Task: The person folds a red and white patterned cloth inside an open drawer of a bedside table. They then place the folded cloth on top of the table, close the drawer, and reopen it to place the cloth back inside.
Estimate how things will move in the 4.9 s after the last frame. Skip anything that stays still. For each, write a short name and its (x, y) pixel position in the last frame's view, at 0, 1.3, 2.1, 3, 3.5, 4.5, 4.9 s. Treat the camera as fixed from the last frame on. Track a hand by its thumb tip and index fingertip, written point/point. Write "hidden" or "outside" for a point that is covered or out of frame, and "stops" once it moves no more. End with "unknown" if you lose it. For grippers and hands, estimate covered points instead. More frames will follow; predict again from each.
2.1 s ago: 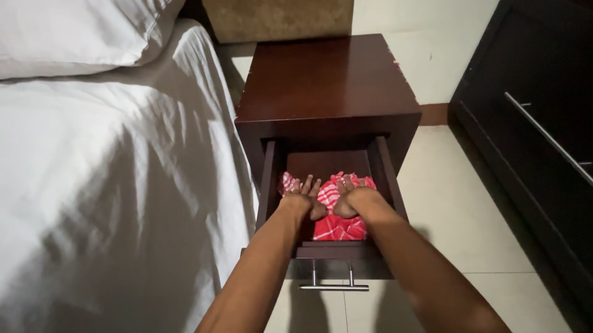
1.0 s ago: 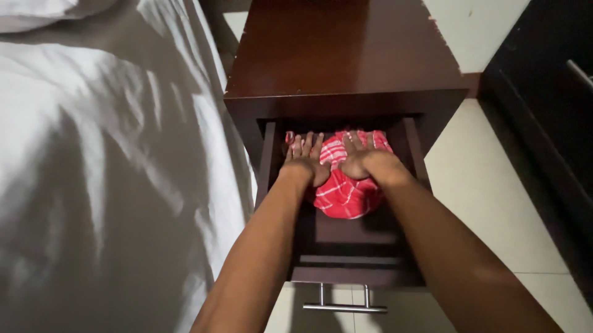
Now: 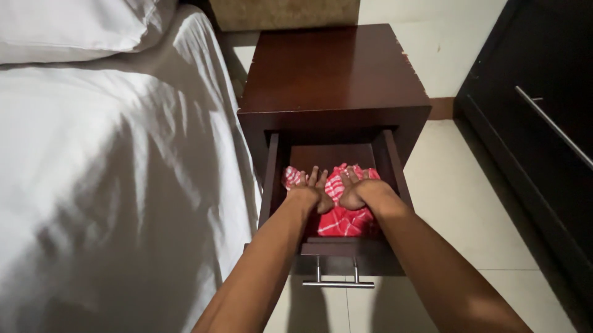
red and white checked cloth: (336, 202) (334, 189) (336, 199) (336, 180) (335, 201) (332, 175) (330, 180)
left hand: (334, 205)/(326, 171) (328, 181)/(321, 155) (335, 192)/(330, 164) (334, 168)/(326, 145) (318, 208)/(324, 172) (323, 159)/(313, 141) (322, 169)/(314, 145)
right hand: (339, 199)/(343, 171) (335, 181)/(341, 155) (325, 199)/(342, 165) (335, 171)/(340, 150) (339, 200)/(339, 169) (326, 162)/(332, 142) (327, 170)/(331, 147)

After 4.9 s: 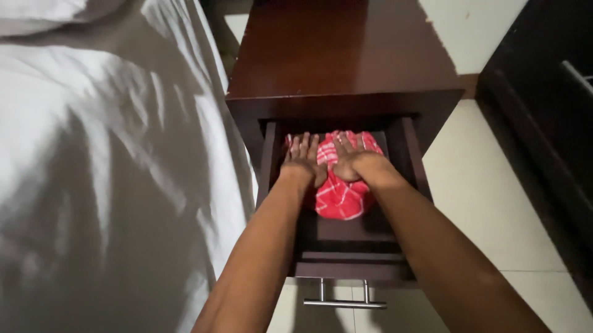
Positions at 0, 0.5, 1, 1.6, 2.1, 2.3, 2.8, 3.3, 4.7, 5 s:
red and white checked cloth: (335, 177) (345, 204) (346, 192) (344, 168) (342, 197) (337, 204) (330, 190) (331, 168) (348, 168) (347, 177)
left hand: (325, 164)/(315, 136) (330, 215)/(334, 169) (343, 179)/(335, 146) (342, 154)/(332, 129) (338, 192)/(332, 155) (323, 210)/(324, 164) (322, 179)/(310, 147) (320, 149)/(308, 127) (344, 152)/(335, 130) (342, 165)/(334, 135)
right hand: (331, 165)/(335, 138) (336, 209)/(347, 167) (341, 181)/(349, 149) (343, 154)/(349, 130) (332, 197)/(344, 162) (330, 202)/(338, 168) (321, 178)/(326, 151) (324, 154)/(329, 131) (346, 152)/(353, 133) (348, 167)/(347, 157)

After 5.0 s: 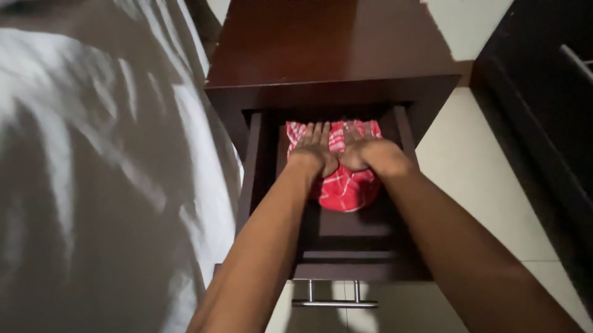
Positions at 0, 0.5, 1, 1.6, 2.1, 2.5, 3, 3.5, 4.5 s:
red and white checked cloth: (340, 167) (332, 196) (325, 175) (326, 167) (343, 193) (343, 175) (340, 163) (333, 198) (325, 170)
left hand: (335, 155)/(325, 123) (326, 191)/(316, 151) (318, 161)/(304, 130) (314, 157)/(307, 126) (333, 196)/(330, 147) (341, 155)/(333, 128) (337, 147)/(327, 121) (317, 204)/(316, 157) (315, 156)/(306, 128)
right hand: (341, 157)/(339, 146) (319, 205)/(328, 166) (319, 165)/(319, 144) (321, 157)/(318, 136) (333, 197)/(343, 154) (340, 162)/(347, 133) (339, 150)/(347, 127) (330, 189)/(333, 156) (318, 156)/(325, 130)

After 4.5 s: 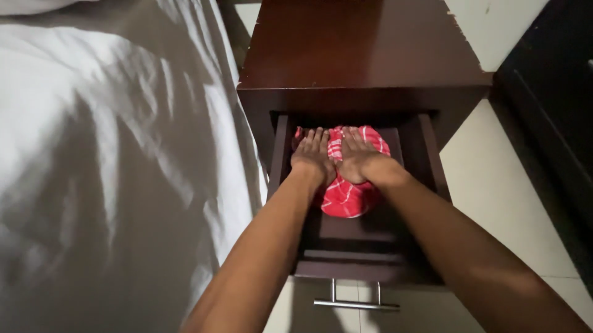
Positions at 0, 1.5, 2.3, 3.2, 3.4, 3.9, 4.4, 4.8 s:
red and white checked cloth: (341, 174) (361, 171) (340, 200) (343, 171) (344, 184) (355, 197) (359, 164) (355, 183)
left hand: (332, 159)/(324, 131) (360, 155)/(352, 130) (332, 184)/(323, 156) (335, 156)/(327, 128) (335, 170)/(331, 139) (342, 201)/(348, 154) (357, 148)/(349, 124) (353, 171)/(347, 140)
right hand: (334, 159)/(343, 135) (359, 156)/(371, 133) (335, 200)/(340, 162) (340, 157)/(346, 133) (340, 176)/(346, 147) (355, 196)/(362, 164) (359, 151)/(370, 128) (362, 178)/(365, 149)

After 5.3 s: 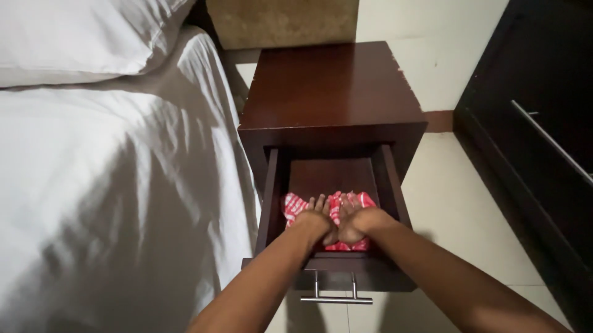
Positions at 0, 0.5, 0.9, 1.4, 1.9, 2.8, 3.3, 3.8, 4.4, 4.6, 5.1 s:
red and white checked cloth: (335, 219) (341, 223) (339, 223) (356, 192) (343, 110) (335, 100) (346, 32) outside stops
dark wooden drawer with metal handle: (333, 248) (333, 248) (333, 248) (333, 248) (333, 248) (333, 248) (333, 248) (333, 248) (331, 196) (332, 205) (334, 196)
left hand: (319, 243)/(330, 222) (341, 243)/(333, 210) (329, 232)/(329, 196) (347, 184)/(339, 145) (335, 113)/(330, 72) (331, 88)/(324, 70) (335, 70)/(326, 46) (320, 121)/(307, 91) (331, 166)/(315, 133) (331, 171)/(317, 149) (331, 156)/(318, 132)
right hand: (327, 242)/(338, 206) (348, 255)/(346, 236) (343, 223)/(344, 221) (369, 199)/(355, 150) (350, 117)/(347, 73) (336, 89)/(346, 67) (359, 59)/(371, 33) (344, 120)/(355, 90) (338, 169)/(351, 140) (336, 176)/(350, 148) (336, 156)/(348, 126)

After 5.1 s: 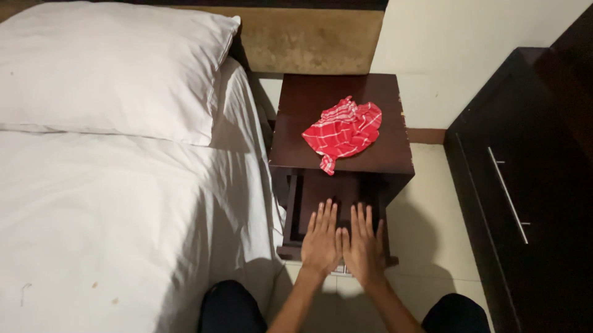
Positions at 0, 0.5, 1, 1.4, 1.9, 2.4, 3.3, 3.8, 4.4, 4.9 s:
dark wooden drawer with metal handle: (338, 228) (341, 214) (341, 210) (340, 212) (343, 216) (339, 233) (343, 235) (344, 228) stops
left hand: (341, 229)/(333, 204) (343, 208)/(335, 184) (344, 201)/(337, 178) (342, 202)/(336, 179) (345, 209)/(339, 186) (342, 225)/(336, 202) (345, 234)/(342, 212) (346, 225)/(343, 202) (344, 230)/(342, 208) (341, 241)/(339, 220)
right hand: (344, 230)/(354, 207) (346, 208)/(357, 187) (346, 201)/(358, 181) (345, 203)/(356, 182) (348, 210)/(359, 189) (344, 226)/(355, 207) (348, 238)/(354, 217) (349, 229)/(355, 208) (346, 233)/(351, 212) (348, 240)/(352, 222)

